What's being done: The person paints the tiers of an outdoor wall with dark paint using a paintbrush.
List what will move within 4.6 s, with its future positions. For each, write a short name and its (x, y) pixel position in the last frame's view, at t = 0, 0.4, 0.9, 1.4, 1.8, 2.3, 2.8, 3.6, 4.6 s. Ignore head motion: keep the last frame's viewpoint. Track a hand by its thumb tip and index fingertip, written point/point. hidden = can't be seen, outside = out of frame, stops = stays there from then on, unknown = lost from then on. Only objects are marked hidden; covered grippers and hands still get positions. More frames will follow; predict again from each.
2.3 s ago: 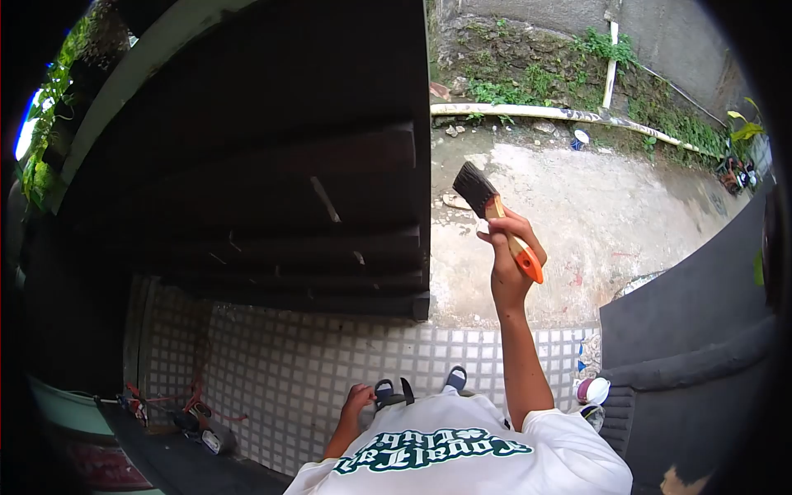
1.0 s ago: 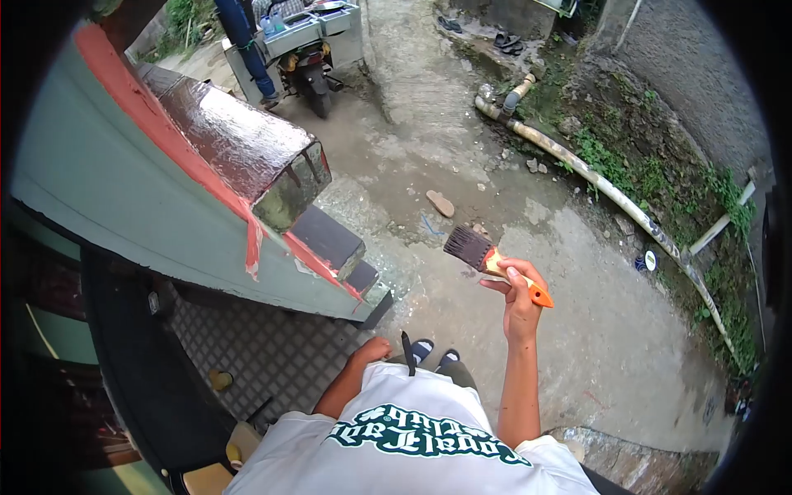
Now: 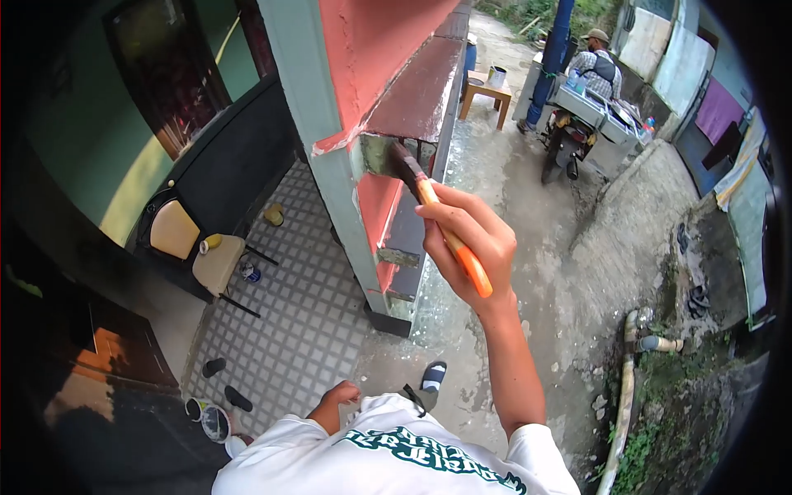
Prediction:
paintbrush with orange-tipped handle: (433, 205) (504, 185) (502, 121) (516, 144) (507, 132) (507, 119) (507, 78) (502, 92) (498, 127)
left hand: (360, 392)/(361, 395) (396, 377)/(397, 380) (433, 411)/(435, 410) (486, 409)/(488, 411) (471, 371)/(473, 372) (477, 361)/(480, 361) (501, 331)/(501, 332) (523, 330)/(523, 330) (521, 342)/(516, 342)
right hand: (434, 223)/(428, 211) (506, 194)/(507, 188) (509, 125)/(503, 120) (514, 155)/(517, 143) (508, 142)/(508, 132) (509, 130)/(508, 120) (507, 85)/(506, 77) (504, 100)/(502, 93) (503, 140)/(503, 132)

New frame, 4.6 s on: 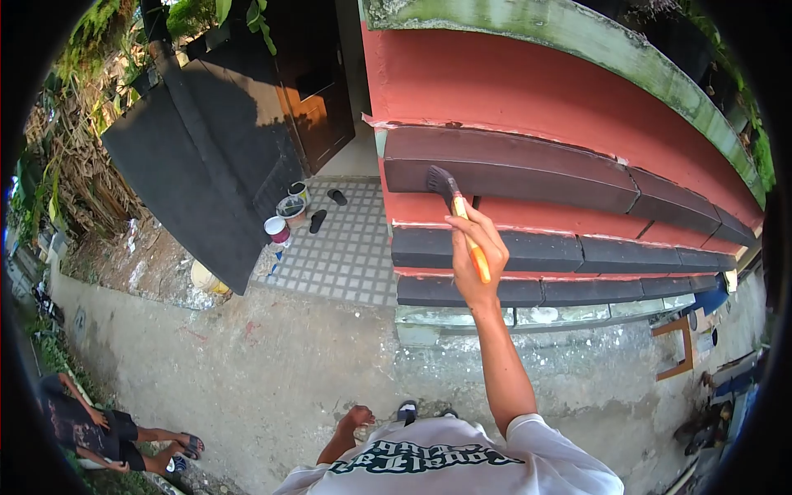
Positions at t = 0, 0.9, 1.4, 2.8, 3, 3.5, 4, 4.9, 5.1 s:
paintbrush with orange-tipped handle: (460, 214) (512, 220) (423, 228) (645, 241) (600, 241) (501, 116) (515, 122) (576, 122) (522, 107)
left hand: (374, 418)/(375, 416) (364, 417)/(367, 419) (364, 426)/(368, 428) (428, 446)/(428, 446) (425, 440)/(426, 440) (406, 439)/(408, 440) (395, 429)/(397, 430) stops
right hand: (458, 231)/(452, 218) (508, 228)/(503, 218) (420, 244)/(415, 231) (638, 246)/(639, 239) (591, 252)/(593, 243) (501, 107)/(494, 108) (518, 110)/(513, 120) (574, 119)/(580, 117) (524, 99)/(523, 110)

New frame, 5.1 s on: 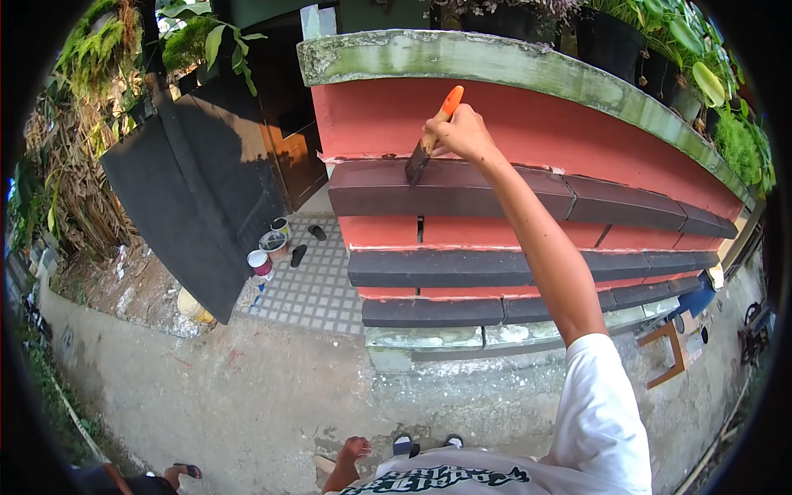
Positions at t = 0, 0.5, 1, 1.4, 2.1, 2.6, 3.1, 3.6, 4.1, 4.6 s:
paintbrush with orange-tipped handle: (433, 134) (571, 149) (451, 136) (375, 130) (516, 141) (439, 138) (440, 144) (581, 154) (474, 140) (401, 142)
left hand: (366, 439)/(369, 442) (362, 441)/(365, 444) (363, 442)/(366, 445) (359, 450)/(362, 452) (355, 445)/(358, 448) (357, 445)/(360, 448) (356, 448)/(359, 452) (350, 441)/(352, 445) (353, 444)/(355, 447) (355, 447)/(358, 450)
right hand: (433, 126)/(436, 135) (566, 139)/(574, 140) (447, 133)/(452, 129) (369, 120)/(374, 127) (514, 131)/(522, 133) (435, 133)/(441, 132) (441, 133)/(441, 139) (574, 143)/(584, 140) (470, 136)/(479, 137) (398, 133)/(402, 139)

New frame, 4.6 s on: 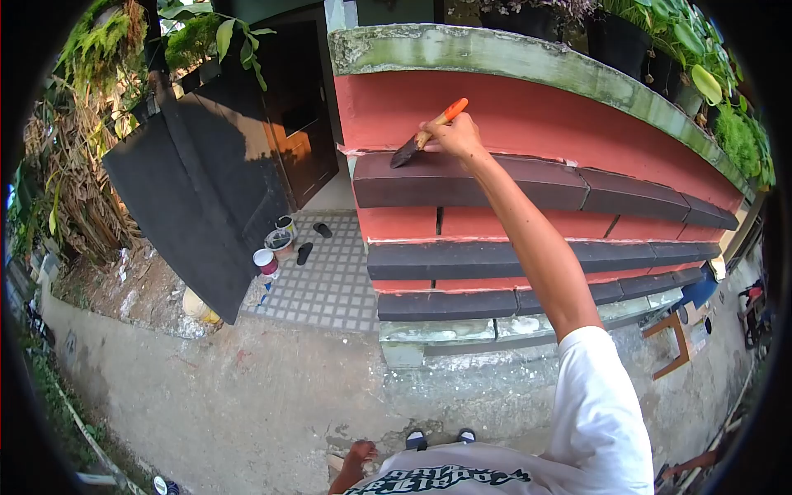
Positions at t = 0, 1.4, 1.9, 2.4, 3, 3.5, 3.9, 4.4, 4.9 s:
paintbrush with orange-tipped handle: (427, 134) (456, 139) (430, 152) (431, 217) (542, 230) (376, 229) (537, 228) (480, 231) (593, 223)
left hand: (374, 443)/(377, 446) (367, 442)/(370, 444) (371, 454)/(374, 457) (365, 451)/(368, 454) (366, 440)/(368, 443) (372, 449)/(374, 449) (367, 442)/(369, 445) (378, 447)/(380, 449) (389, 448)/(391, 450)
right hand: (424, 125)/(428, 131) (446, 130)/(451, 126) (424, 147)/(434, 153) (425, 218)/(424, 206) (537, 231)/(537, 217) (379, 239)/(375, 226) (534, 233)/(533, 221) (475, 242)/(471, 233) (585, 226)/(581, 217)

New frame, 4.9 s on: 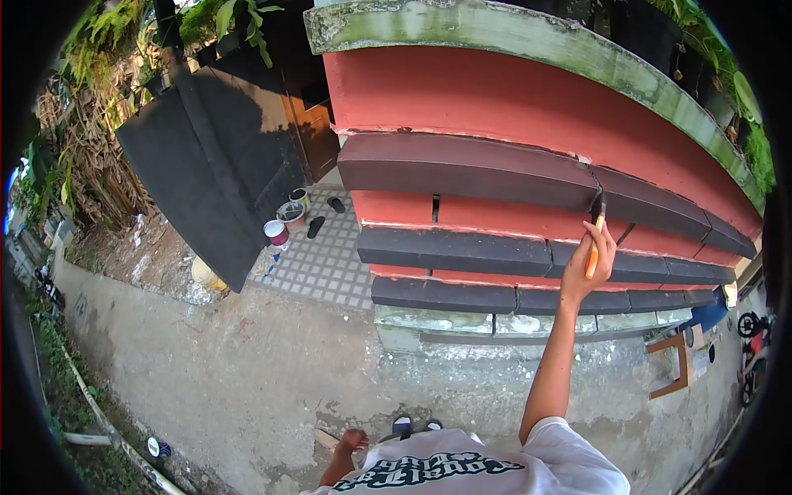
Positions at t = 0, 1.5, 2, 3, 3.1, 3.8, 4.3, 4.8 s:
paintbrush with orange-tipped handle: (598, 231) (388, 213) (447, 211) (450, 201) (416, 197) (474, 211) (485, 212) (559, 224)
left hand: (366, 432)/(368, 435) (353, 452)/(356, 455) (322, 413)/(324, 416) (312, 395)/(314, 397) (317, 397)/(320, 400) (333, 403)/(335, 408) (344, 406)/(346, 409) (363, 407)/(365, 411)
right hand: (588, 233)/(585, 223) (385, 222)/(378, 218) (438, 214)/(431, 205) (441, 205)/(437, 197) (407, 205)/(402, 196) (472, 218)/(466, 211) (476, 218)/(473, 210) (554, 229)/(552, 223)

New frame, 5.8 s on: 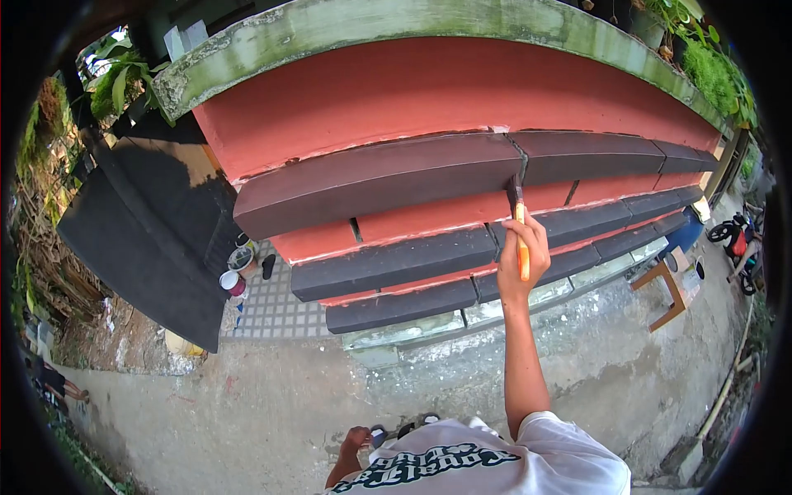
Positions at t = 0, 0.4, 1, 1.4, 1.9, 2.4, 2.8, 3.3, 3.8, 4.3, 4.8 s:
paintbrush with orange-tipped handle: (520, 223) (436, 238) (446, 226) (346, 246) (332, 243) (286, 257) (323, 245) (305, 254) (293, 251) (309, 249) (356, 238)
left hand: (369, 430)/(373, 432) (368, 434)/(371, 437) (354, 444)/(358, 445) (338, 441)/(342, 442) (320, 445)/(324, 447) (314, 442)/(319, 445) (312, 442)/(316, 444) (316, 444)/(320, 445) stops
right hand: (514, 228)/(508, 222) (433, 252)/(427, 247) (436, 235)/(431, 229) (346, 257)/(336, 257) (328, 250)/(319, 243) (287, 268)/(277, 266) (318, 250)/(310, 246) (303, 262)/(294, 259) (290, 264)/(281, 251) (311, 258)/(304, 248) (351, 245)/(345, 233)

